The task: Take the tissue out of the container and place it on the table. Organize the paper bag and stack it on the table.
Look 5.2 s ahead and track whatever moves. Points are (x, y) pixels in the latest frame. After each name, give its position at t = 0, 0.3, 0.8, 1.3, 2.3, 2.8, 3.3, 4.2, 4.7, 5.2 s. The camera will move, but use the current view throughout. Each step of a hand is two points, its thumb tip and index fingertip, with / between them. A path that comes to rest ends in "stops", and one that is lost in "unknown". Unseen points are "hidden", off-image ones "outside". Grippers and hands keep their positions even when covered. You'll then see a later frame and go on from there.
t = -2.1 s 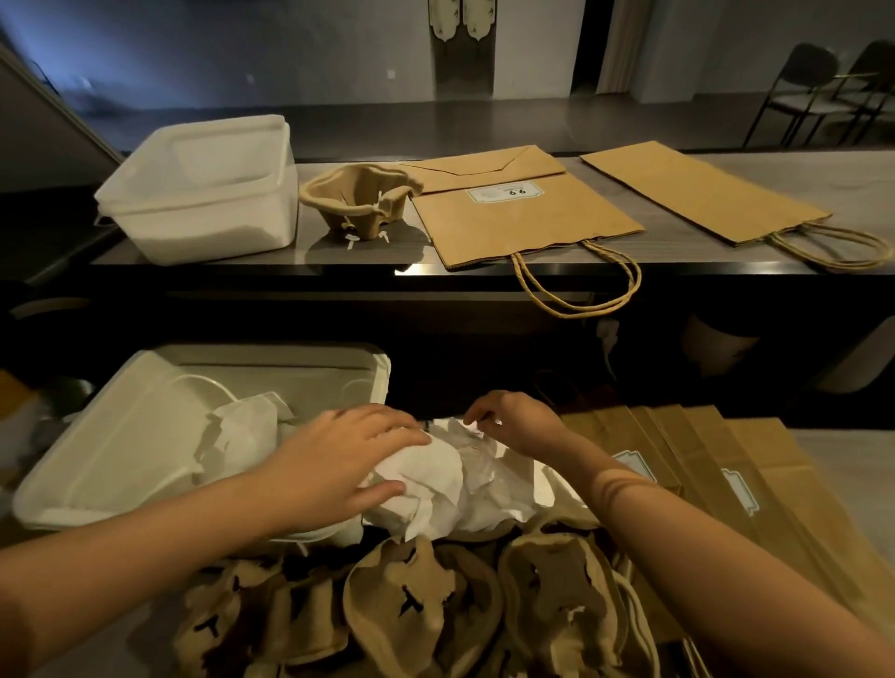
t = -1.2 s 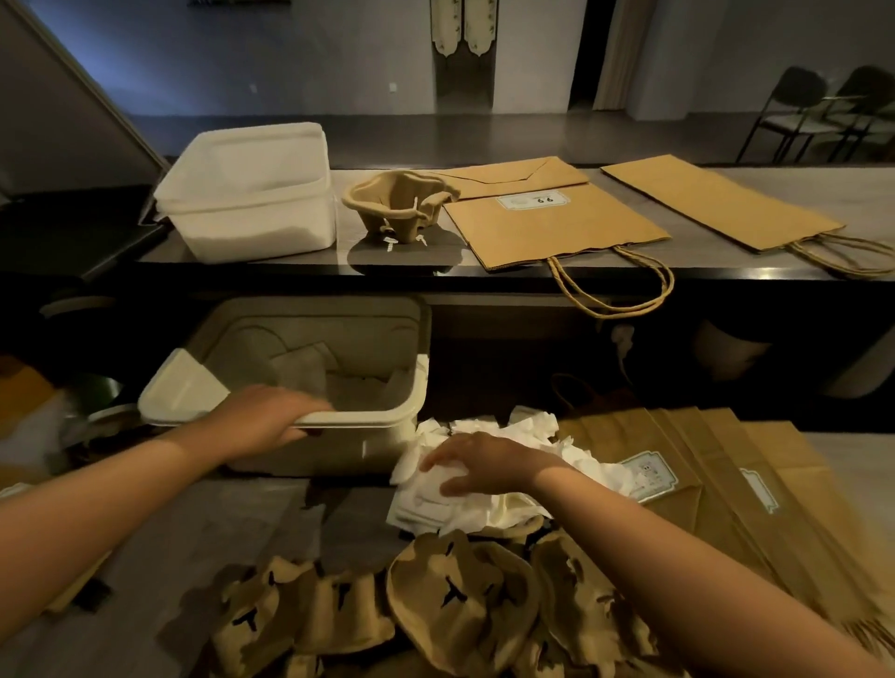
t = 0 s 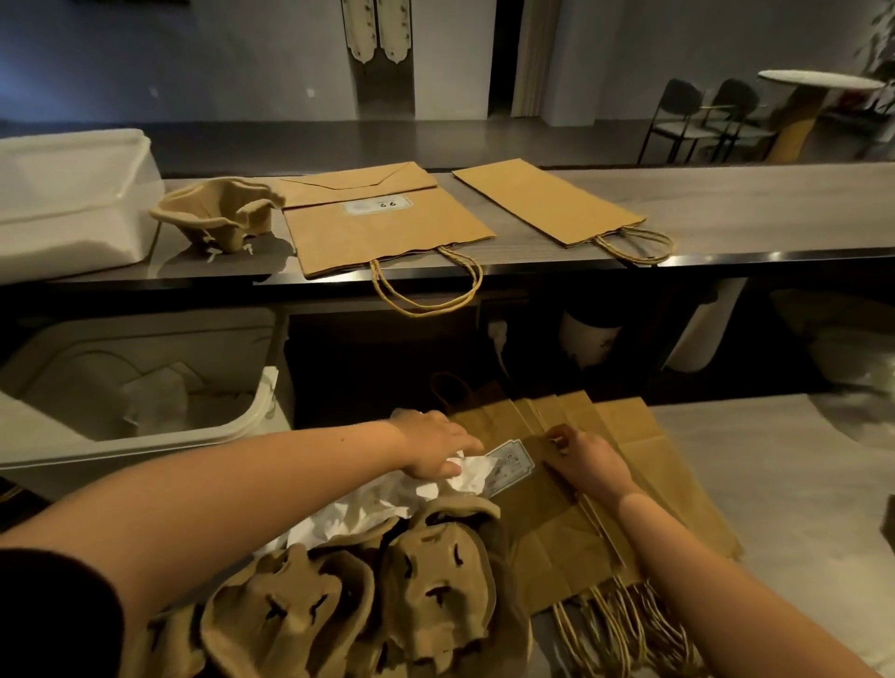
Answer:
pile of white tissues: (378, 492) (371, 446) (350, 455) (343, 465) (370, 569) stops
stack of small labeled paper bags: (531, 496) (526, 497) (513, 496) (507, 493) (571, 456) (607, 440) (564, 401) (578, 402) (552, 390) (556, 341)
left hand: (461, 466)/(483, 439) (461, 487)/(476, 488) (414, 501)/(418, 506) (430, 474)/(445, 478) (515, 418)/(489, 395) (539, 378)/(550, 376) (462, 326)/(476, 310) (494, 346)/(512, 339) (474, 329)/(482, 304) (465, 263)/(486, 238)
right hand: (539, 445)/(544, 427) (524, 460)/(550, 428) (528, 457)/(541, 438) (525, 465)/(533, 452) (612, 441)/(612, 415) (679, 414)/(651, 405) (691, 382)/(674, 372) (711, 337)/(684, 330) (681, 348)/(670, 339) (768, 305)/(705, 319)

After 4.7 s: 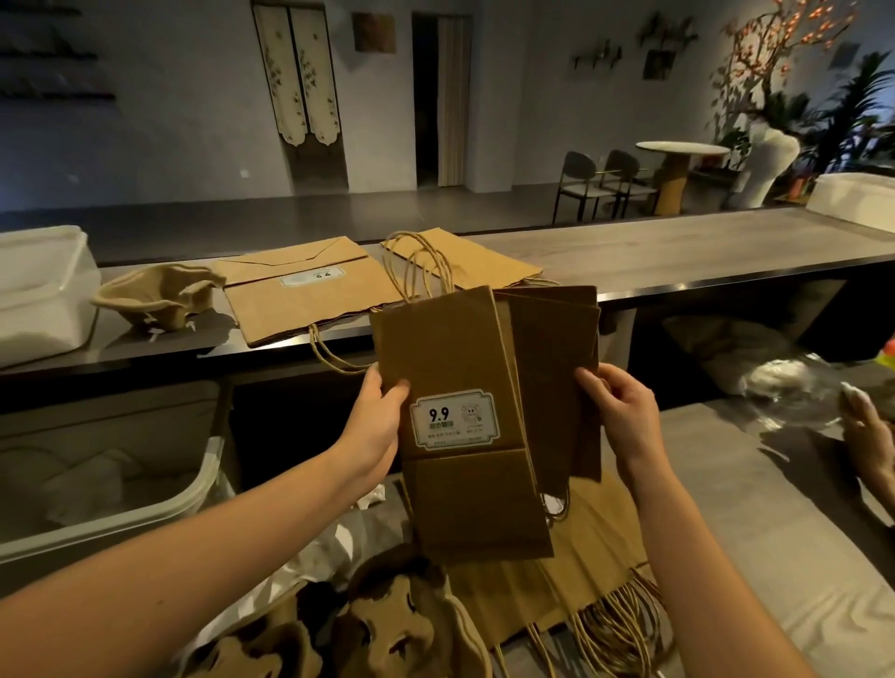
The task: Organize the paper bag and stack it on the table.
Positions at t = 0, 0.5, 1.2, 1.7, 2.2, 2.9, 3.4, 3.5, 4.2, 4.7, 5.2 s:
stack of small labeled paper bags: (478, 419) (466, 374) (508, 378) (507, 394) (491, 457) (449, 363) (444, 364) (450, 369) (466, 418) (468, 441) (478, 473)
batch of small brown paper bags: (531, 580) (531, 580) (531, 580) (531, 580) (531, 580) (493, 546) (533, 519) (538, 518) (534, 550) (550, 529) (598, 429)
left hand: (407, 374)/(411, 352) (388, 319)/(404, 297) (430, 322)/(445, 292) (449, 350)/(452, 321) (459, 436)/(442, 401) (421, 357)/(410, 321) (413, 356)/(406, 321) (420, 361)/(412, 325) (439, 402)/(436, 366) (436, 428)/(450, 393) (460, 452)/(478, 420)
right hand: (576, 370)/(569, 364) (608, 328)/(575, 343) (579, 399)/(633, 286) (538, 401)/(548, 374) (507, 459)/(520, 426) (504, 511)/(516, 507) (564, 487)/(567, 479) (573, 494)/(579, 486) (521, 518)/(548, 497) (546, 458)/(534, 450) (500, 409)/(498, 416)

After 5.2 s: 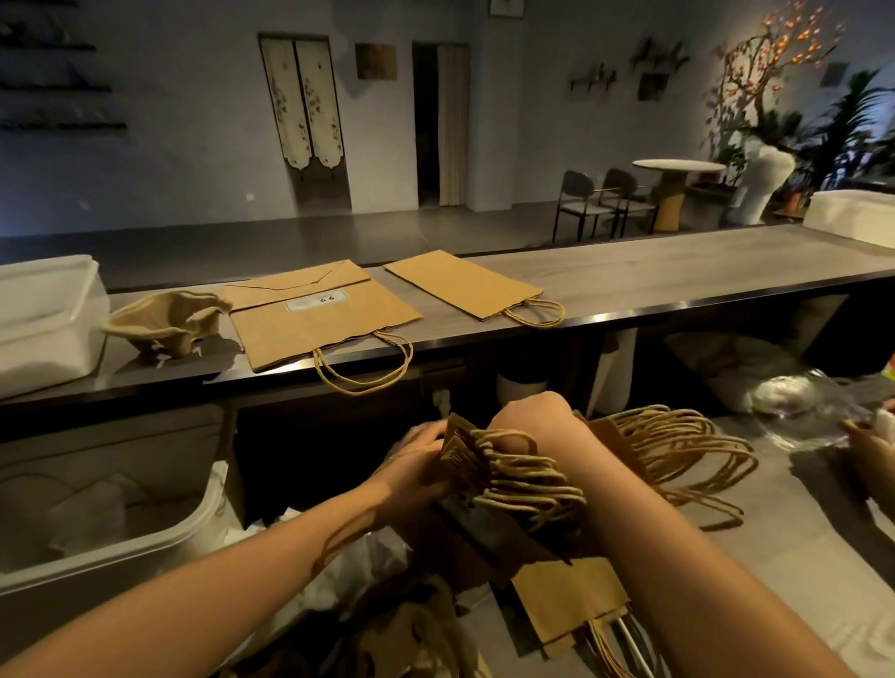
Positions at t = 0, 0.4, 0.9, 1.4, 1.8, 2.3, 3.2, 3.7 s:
stack of small labeled paper bags: (482, 496) (479, 512) (463, 479) (479, 479) (472, 483) (498, 468) (484, 502) (498, 440)
batch of small brown paper bags: (601, 454) (569, 462) (540, 427) (559, 448) (545, 439) hidden hidden hidden
left hand: (465, 476)/(481, 442) (444, 482)/(466, 453) (429, 463)/(445, 437) (436, 462)/(442, 432) (430, 478)/(411, 415) (462, 470)/(437, 406) (464, 497)/(448, 463) (494, 419)/(460, 375)
right hand: (504, 431)/(502, 438) (467, 437)/(462, 436) (554, 414)/(538, 404) (519, 508)/(550, 454) (487, 477)/(504, 447) (527, 452)/(542, 421) (498, 520)/(499, 487) (513, 431)/(517, 399)

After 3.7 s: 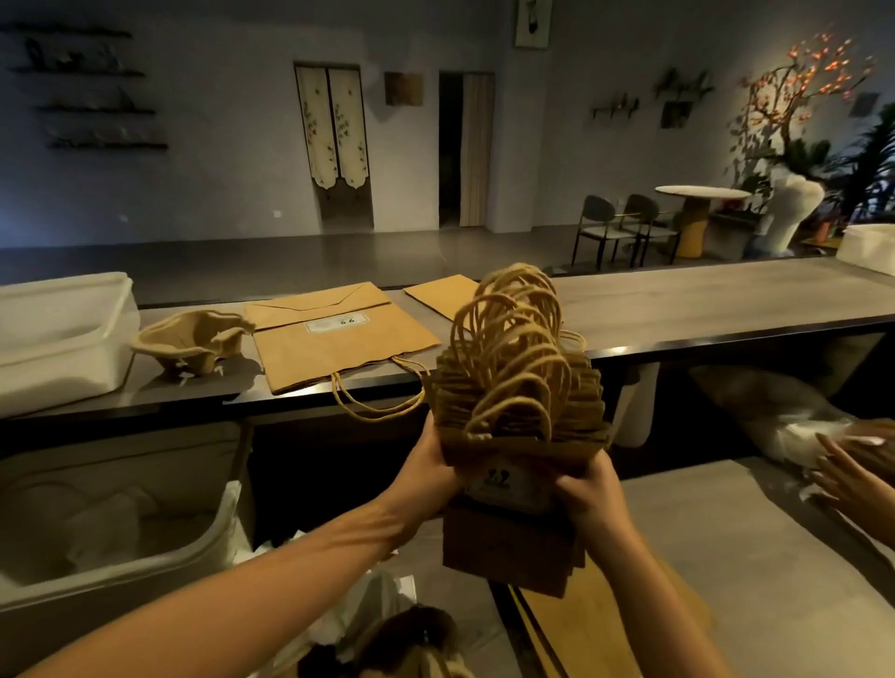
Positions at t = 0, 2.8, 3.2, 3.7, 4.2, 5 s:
stack of small labeled paper bags: (515, 475) (488, 288) (461, 233) (488, 237) (483, 245) (478, 245)
left hand: (511, 455)/(477, 405) (468, 293)/(472, 260) (454, 197)/(437, 176) (483, 181)/(463, 164) (464, 196)/(444, 178) (466, 217)/(449, 199)
right hand: (530, 466)/(535, 434) (517, 255)/(508, 258) (509, 218)/(528, 171) (530, 208)/(537, 197) (538, 218)/(521, 210) (500, 252)/(525, 225)

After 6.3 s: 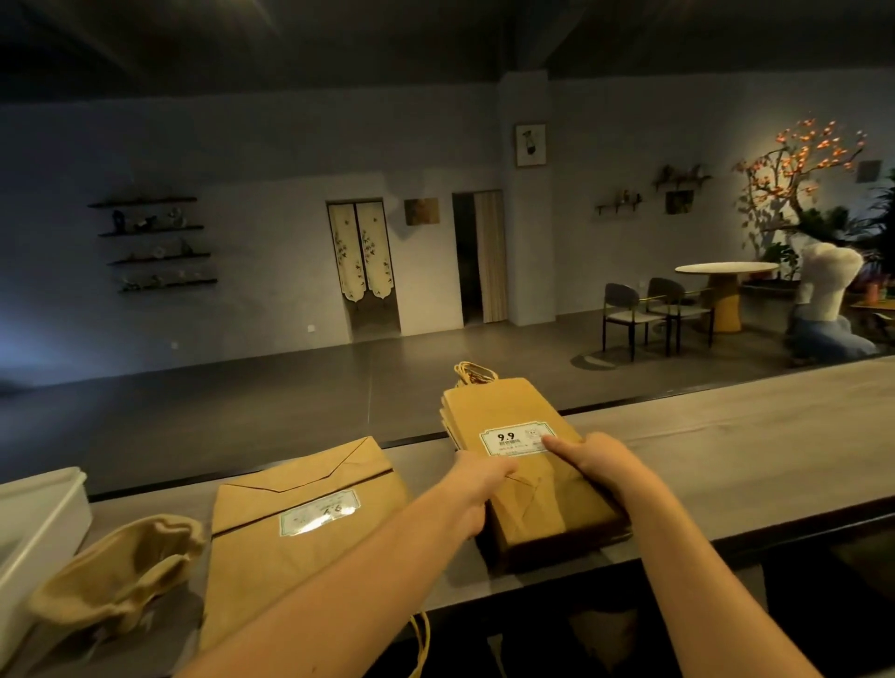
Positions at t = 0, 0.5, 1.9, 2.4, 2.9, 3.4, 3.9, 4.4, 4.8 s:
stack of large brown paper bags: hidden hidden outside outside outside outside outside outside (643, 677)
left hand: (521, 467)/(505, 453) (503, 460)/(466, 442) outside outside outside outside outside outside (465, 663)/(421, 569)
right hand: (540, 434)/(569, 456) (561, 413)/(576, 429) outside outside outside outside outside outside (762, 640)/(768, 575)

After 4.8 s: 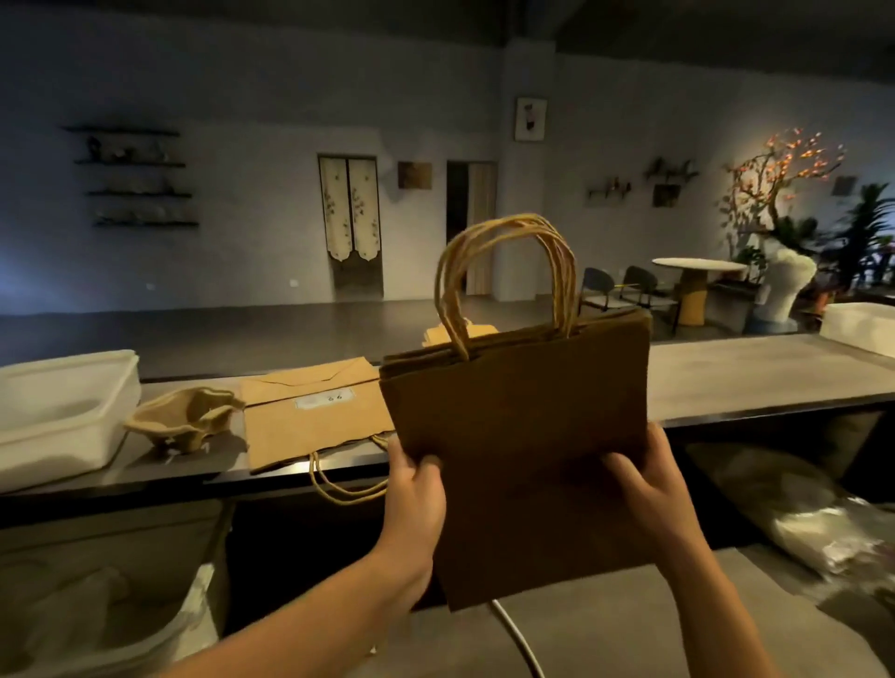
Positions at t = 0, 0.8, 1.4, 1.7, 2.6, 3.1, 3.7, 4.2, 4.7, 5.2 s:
stack of large brown paper bags: (529, 459) (361, 306) (344, 381) (343, 399) (354, 387) (374, 335) (358, 330) (359, 333) (359, 395) (359, 407)
single wide labeled paper bag: (319, 410) (319, 410) (319, 410) (319, 410) (352, 431) hidden hidden hidden hidden hidden
left hand: (428, 445)/(405, 403) (266, 280)/(277, 282) (307, 399)/(302, 386) (301, 397)/(298, 381) (288, 395)/(294, 399) (300, 322)/(295, 304) (303, 283)/(267, 261) (279, 301)/(266, 299) (300, 373)/(299, 380) (312, 379)/(296, 356)
right hand: (599, 446)/(607, 410) (465, 265)/(441, 277) (385, 341)/(397, 328) (401, 372)/(401, 378) (404, 355)/(392, 346) (413, 314)/(409, 325) (416, 290)/(427, 287) (417, 308)/(433, 303) (415, 372)/(412, 380) (411, 384)/(414, 384)

